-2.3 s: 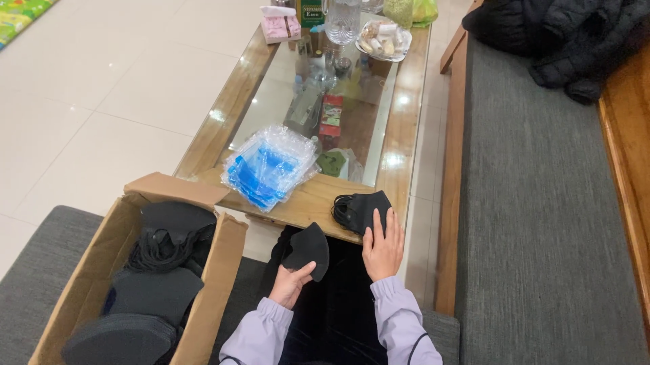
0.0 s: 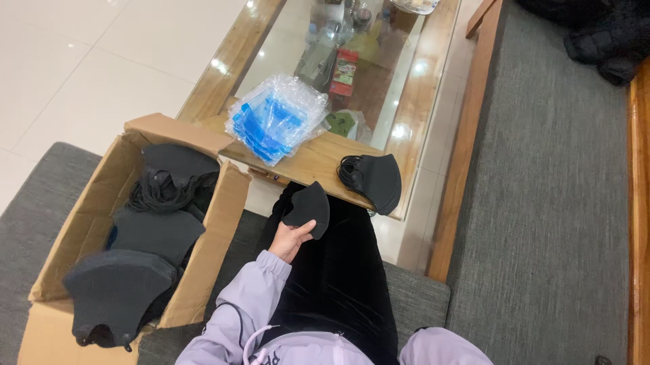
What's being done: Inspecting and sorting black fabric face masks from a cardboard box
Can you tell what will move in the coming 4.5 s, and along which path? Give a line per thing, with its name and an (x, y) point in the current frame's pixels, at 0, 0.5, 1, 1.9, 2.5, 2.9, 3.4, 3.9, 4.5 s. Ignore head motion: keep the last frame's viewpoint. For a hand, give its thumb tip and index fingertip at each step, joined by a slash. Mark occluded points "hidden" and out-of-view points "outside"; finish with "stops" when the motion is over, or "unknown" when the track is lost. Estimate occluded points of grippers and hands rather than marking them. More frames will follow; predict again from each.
single black face mask: (309, 209) (309, 210) (312, 213) (380, 183) hidden hidden hidden hidden hidden
left hand: (316, 221)/(310, 207) (317, 220)/(311, 205) (318, 227)/(314, 213) (318, 225)/(319, 220) (368, 185)/(369, 152) (365, 197)/(379, 170) (366, 192)/(380, 170) (357, 194)/(380, 165) (355, 193)/(382, 162)

